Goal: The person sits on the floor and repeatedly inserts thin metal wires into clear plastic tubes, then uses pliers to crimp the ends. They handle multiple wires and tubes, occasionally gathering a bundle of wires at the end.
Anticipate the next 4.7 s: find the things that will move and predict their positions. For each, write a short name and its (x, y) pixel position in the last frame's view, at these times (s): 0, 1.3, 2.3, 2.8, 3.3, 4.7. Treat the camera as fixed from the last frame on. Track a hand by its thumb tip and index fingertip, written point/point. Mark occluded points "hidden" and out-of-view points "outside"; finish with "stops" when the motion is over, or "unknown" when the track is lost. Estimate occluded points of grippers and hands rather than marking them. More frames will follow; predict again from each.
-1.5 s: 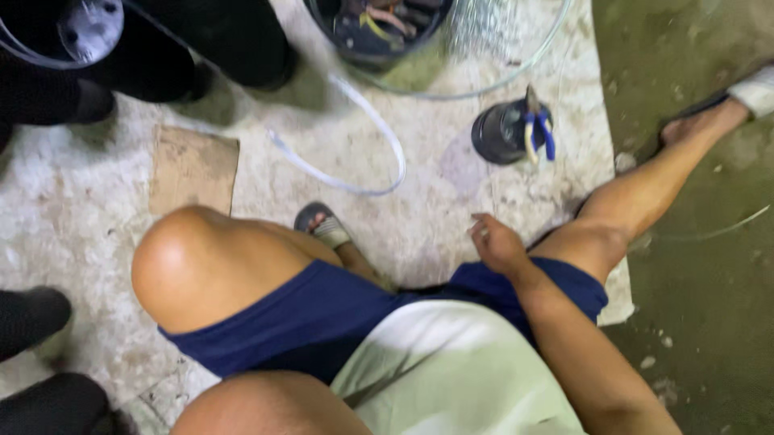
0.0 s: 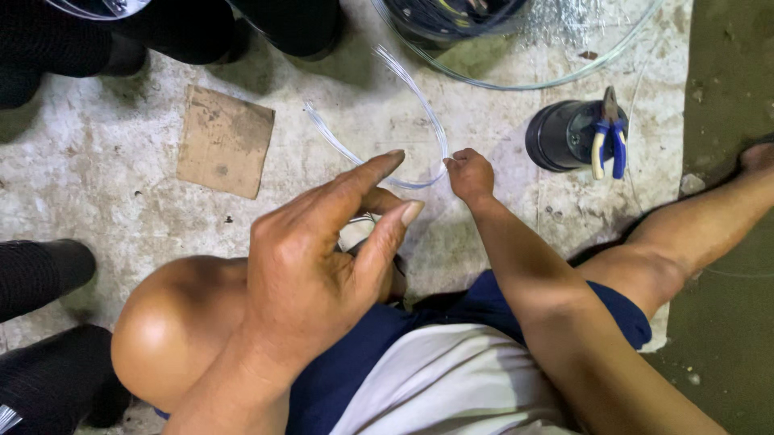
long thin metal wire strands: (443, 167) (479, 187) (483, 193) (470, 205) (458, 215) (439, 205)
left hand: (412, 211)/(396, 154) (451, 196)/(439, 167) (413, 112)/(433, 101) (417, 102)/(436, 87) (449, 126)/(469, 117) (438, 119)/(462, 112)
right hand: (446, 159)/(455, 157) (491, 185)/(488, 189) (546, 251)/(552, 217) (501, 261)/(489, 234) (454, 274)/(437, 262) (443, 229)/(441, 216)

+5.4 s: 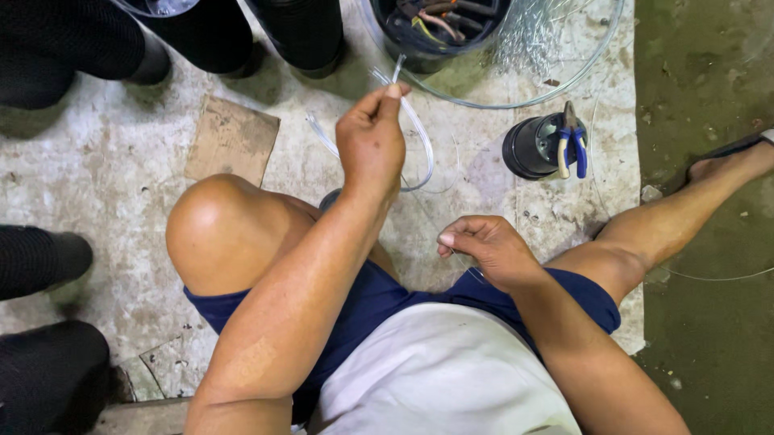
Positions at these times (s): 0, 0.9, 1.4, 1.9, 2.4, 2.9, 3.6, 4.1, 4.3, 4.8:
long thin metal wire strands: (417, 199) (450, 220) (469, 219) (463, 194) (465, 200) (456, 187) (480, 174) stops
left hand: (393, 87)/(405, 84) (306, 105)/(328, 122) (327, 107)/(347, 123) (365, 86)/(384, 92) (360, 93)/(381, 103) (407, 105)/(405, 72) (505, 223)/(501, 212) stops
right hand: (449, 237)/(444, 242) (522, 268)/(538, 260) (532, 261)/(540, 256) (524, 242)/(528, 244) (530, 248)/(535, 252) (522, 229)/(524, 234) (513, 225)/(515, 227) (516, 232)/(506, 227) (515, 229)/(505, 226) (508, 226)/(505, 226)

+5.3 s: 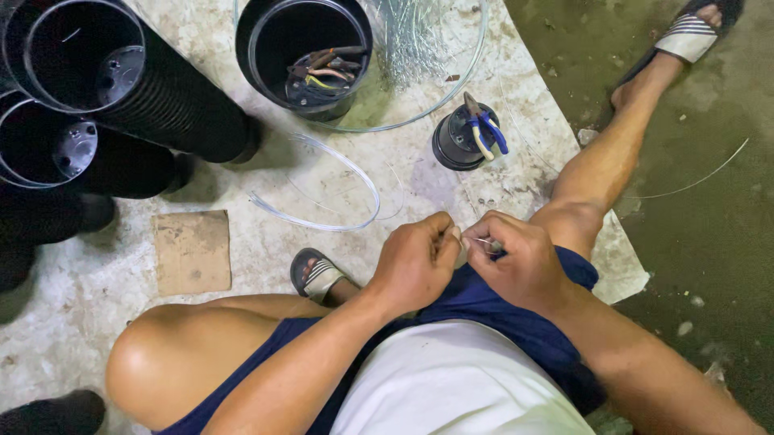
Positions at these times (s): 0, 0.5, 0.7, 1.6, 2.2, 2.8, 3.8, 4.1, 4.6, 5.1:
long thin metal wire strands: (429, 193) (441, 175) (440, 175) (446, 182) (454, 183) (458, 201) (493, 237) (569, 209) (467, 202) (416, 198)
left hand: (454, 238)/(447, 248) (468, 258)/(461, 263) (469, 262)/(463, 264) (465, 253)/(463, 255) (464, 258)/(460, 261) (467, 253)/(464, 273) (476, 251)/(467, 257) (458, 251)/(449, 251) (426, 220)/(411, 177) (413, 202)/(418, 192)
right hand: (468, 245)/(471, 240) (494, 255)/(485, 258) (490, 261)/(488, 270) (496, 269)/(491, 247) (478, 259)/(476, 258) (482, 265)/(484, 256) (513, 228)/(531, 244) (712, 160)/(711, 194) (549, 174)/(550, 195) (433, 198)/(432, 205)

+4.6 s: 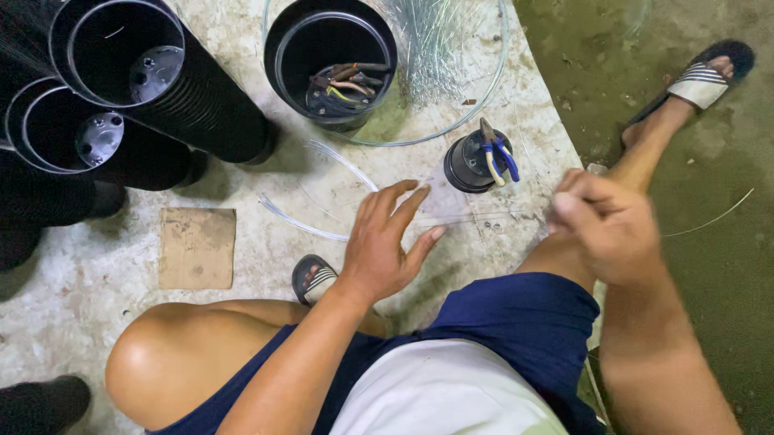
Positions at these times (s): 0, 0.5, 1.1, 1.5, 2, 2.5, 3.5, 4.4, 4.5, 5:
long thin metal wire strands: (478, 219) (428, 210) (386, 194) (372, 187) (381, 184) (409, 211) (432, 220) (432, 233) (434, 233) (435, 239)
short metal tie wire: hidden hidden hidden (431, 105) (530, 173) (432, 203) (451, 210) (447, 229) (447, 231) (445, 235)
left hand: (437, 233)/(426, 190) (425, 214)/(431, 205) (387, 187)/(397, 179) (381, 186)/(388, 174) (384, 188)/(391, 180) (412, 214)/(419, 203) (427, 227)/(429, 214) (430, 239)/(433, 227) stops
right hand: (561, 199)/(560, 220) (444, 212)/(442, 219) (430, 122)/(426, 120) (433, 87)/(432, 91) (550, 161)/(546, 153) (437, 206)/(437, 197) (468, 199)/(468, 204) (477, 218)/(471, 217) (474, 221)/(467, 221) (473, 228)/(469, 225)

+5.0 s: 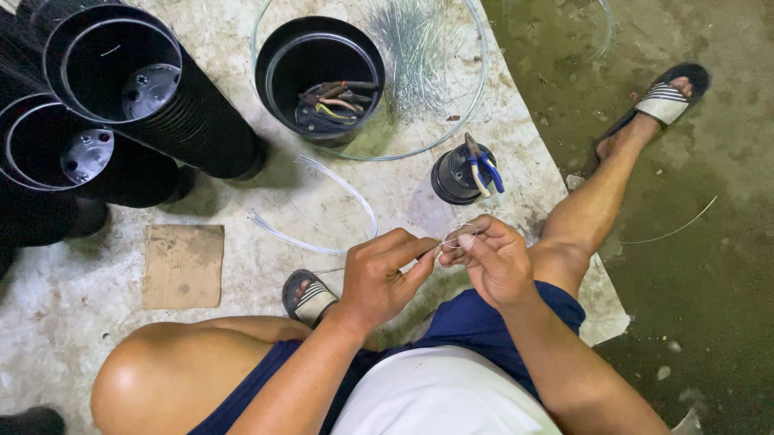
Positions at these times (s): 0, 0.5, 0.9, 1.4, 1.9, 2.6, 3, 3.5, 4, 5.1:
long thin metal wire strands: (433, 251) (436, 252) (435, 252) (426, 246) (417, 247) (425, 261) (432, 277) (426, 249) (427, 249) (432, 265)
short metal tie wire: (443, 247) (445, 247) (444, 248) (438, 242) (431, 239) (444, 253) (452, 273) (443, 245) (441, 244) (447, 261)
left hand: (432, 255)/(436, 244) (433, 259)/(436, 248) (434, 258)/(437, 247) (432, 248)/(437, 247) (429, 246)/(428, 240) (435, 267)/(437, 260) (437, 287)/(441, 282) (434, 253)/(436, 248) (433, 249)/(435, 237) (436, 272)/(442, 259)
right hand: (468, 240)/(464, 237) (464, 247)/(457, 245) (464, 246)/(457, 245) (452, 242)/(451, 240) (437, 250)/(438, 242) (453, 249)/(447, 243) (462, 262)/(457, 267) (451, 256)/(448, 251) (453, 255)/(449, 244) (458, 264)/(452, 269)

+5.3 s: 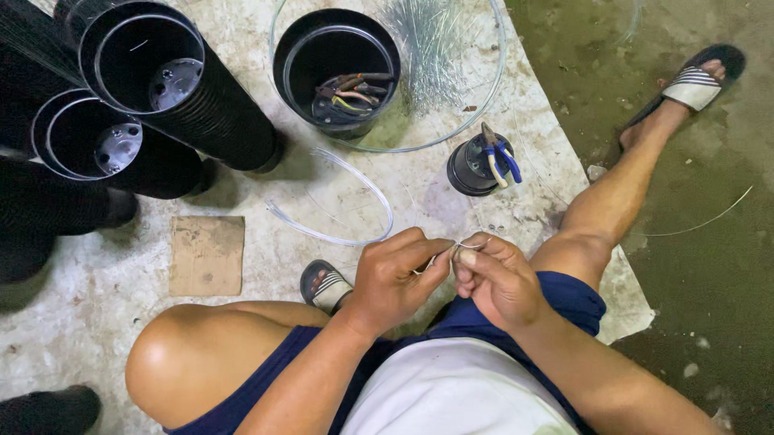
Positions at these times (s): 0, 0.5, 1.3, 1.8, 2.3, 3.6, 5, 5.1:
long thin metal wire strands: (440, 254) (440, 250) (441, 261) (441, 262) (447, 274) (440, 262) (453, 274) (454, 275)
short metal tie wire: (457, 245) (456, 246) (465, 256) (461, 261) (465, 272) (457, 262) (475, 272) (475, 273)
left hand: (446, 256)/(450, 244) (448, 253)/(448, 244) (452, 271)/(452, 269) (449, 268)/(449, 268) (454, 283)/(446, 282) (449, 262)/(448, 269) (465, 283)/(459, 284) (467, 284)/(456, 284)
right hand: (472, 254)/(466, 260) (462, 258)/(467, 251) (488, 245)/(479, 238) (471, 266)/(474, 255) (481, 281)/(478, 271) (468, 261)/(465, 252) (492, 269)/(488, 273) (492, 273)/(487, 278)

